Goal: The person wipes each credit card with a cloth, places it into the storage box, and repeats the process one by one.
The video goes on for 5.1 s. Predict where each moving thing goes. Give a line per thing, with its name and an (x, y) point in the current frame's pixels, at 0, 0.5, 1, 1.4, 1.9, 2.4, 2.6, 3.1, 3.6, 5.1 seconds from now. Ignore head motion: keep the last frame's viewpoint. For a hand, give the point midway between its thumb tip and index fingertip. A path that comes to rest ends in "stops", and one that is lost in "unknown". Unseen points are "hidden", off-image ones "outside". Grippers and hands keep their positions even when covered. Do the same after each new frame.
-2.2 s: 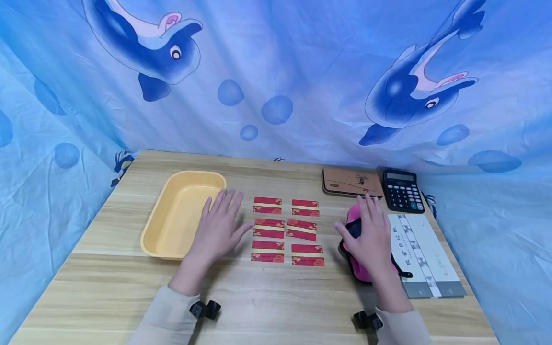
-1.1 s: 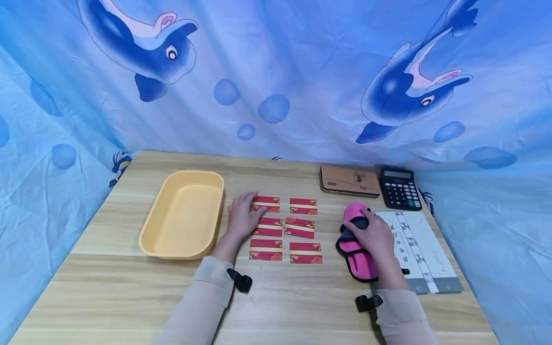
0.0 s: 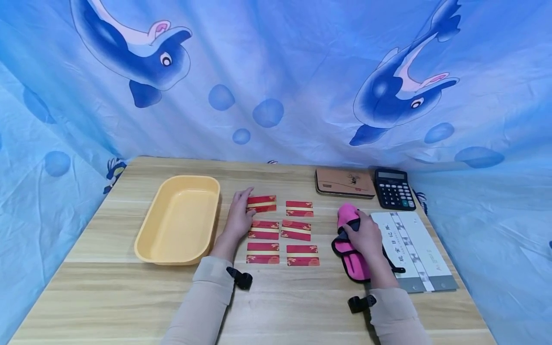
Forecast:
pink and black cloth: (351, 242) (349, 242) (346, 243) (342, 243) (327, 239) (315, 239) (312, 238) (322, 235) (307, 236) (335, 238)
red card with gold stripe: (261, 203) (266, 201) (279, 205) (285, 206) (296, 212) (292, 212) (290, 211) (295, 210) (306, 204) (279, 202)
left hand: (249, 199) (252, 200) (263, 203) (270, 205) (282, 209) (291, 211) (288, 212) (285, 210) (285, 210) (264, 207)
right hand: (350, 218) (348, 214) (339, 213) (329, 217) (316, 209) (296, 212) (294, 212) (304, 207) (290, 213) (323, 206)

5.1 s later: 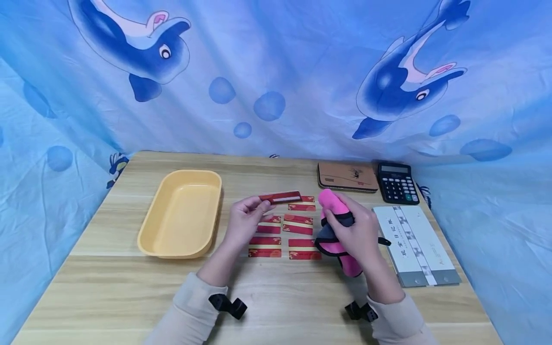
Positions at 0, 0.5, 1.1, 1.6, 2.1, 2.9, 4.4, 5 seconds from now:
pink and black cloth: (337, 233) (330, 230) (323, 224) (310, 226) (320, 222) (327, 224) (347, 230) (348, 232)
red card with gold stripe: (280, 197) (286, 195) (296, 198) (306, 192) (297, 196) (298, 199) (218, 175) (198, 183)
left hand: (265, 202) (268, 200) (283, 201) (285, 204) (283, 201) (279, 204) (196, 177) (175, 182)
right hand: (325, 201) (316, 200) (305, 196) (291, 202) (302, 195) (312, 195) (337, 197) (339, 199)

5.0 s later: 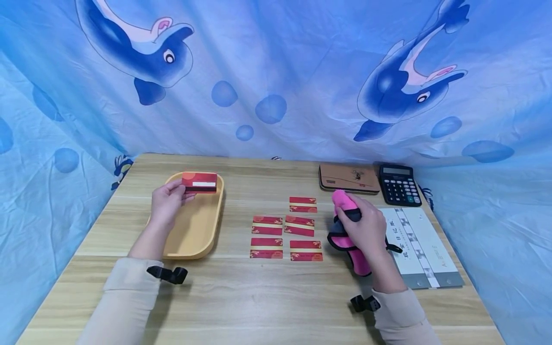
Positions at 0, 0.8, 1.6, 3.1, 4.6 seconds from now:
red card with gold stripe: (199, 183) (203, 196) (205, 200) stops
left hand: (177, 183) (180, 196) (212, 174) (284, 200) (290, 200)
right hand: (339, 200) (337, 201) (344, 202) (346, 205) (351, 206)

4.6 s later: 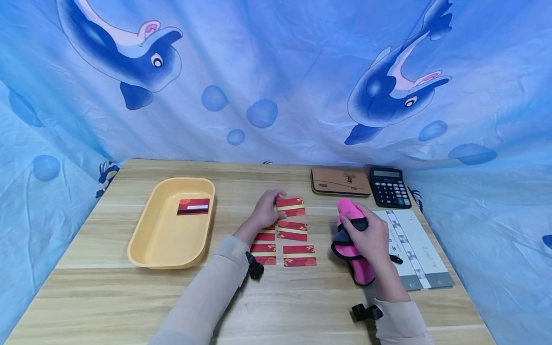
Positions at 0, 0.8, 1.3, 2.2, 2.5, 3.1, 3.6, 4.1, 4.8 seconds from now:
pink and black cloth: (350, 241) (348, 240) (339, 233) (322, 228) (309, 232) (325, 230) (307, 235) (320, 235) (335, 245)
red card with gold stripe: (291, 207) (289, 197) (298, 193) (295, 202) (306, 198) (297, 204) (310, 202) (293, 210) (293, 208)
left hand: (282, 204) (274, 194) (279, 192) (282, 201) (286, 203) (280, 203) (288, 207) (277, 208) (272, 205)
right hand: (343, 209) (340, 208) (328, 203) (304, 200) (288, 208) (310, 200) (288, 213) (304, 208) (324, 212)

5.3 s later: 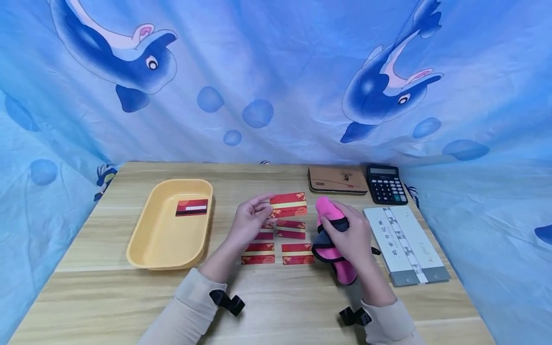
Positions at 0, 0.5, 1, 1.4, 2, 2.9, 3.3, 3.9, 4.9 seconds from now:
pink and black cloth: (332, 241) (326, 236) (321, 234) (314, 229) (295, 231) (306, 227) (296, 231) (315, 229) (331, 235)
red card with gold stripe: (288, 205) (276, 200) (274, 197) (281, 201) (293, 198) (282, 201) (293, 198) (280, 206) (222, 190)
left hand: (268, 201) (259, 200) (256, 201) (264, 205) (275, 207) (272, 206) (273, 209) (261, 209) (203, 194)
right hand: (321, 210) (314, 207) (307, 205) (297, 201) (272, 210) (286, 202) (275, 209) (300, 200) (319, 205)

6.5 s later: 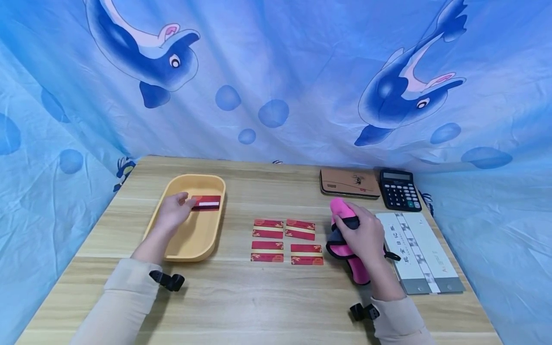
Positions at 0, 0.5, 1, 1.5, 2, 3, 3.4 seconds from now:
left hand: (184, 196) (205, 186) (233, 195) (257, 214) (260, 221) (258, 227) (258, 227)
right hand: (337, 210) (340, 209) (348, 209) (347, 212) stops

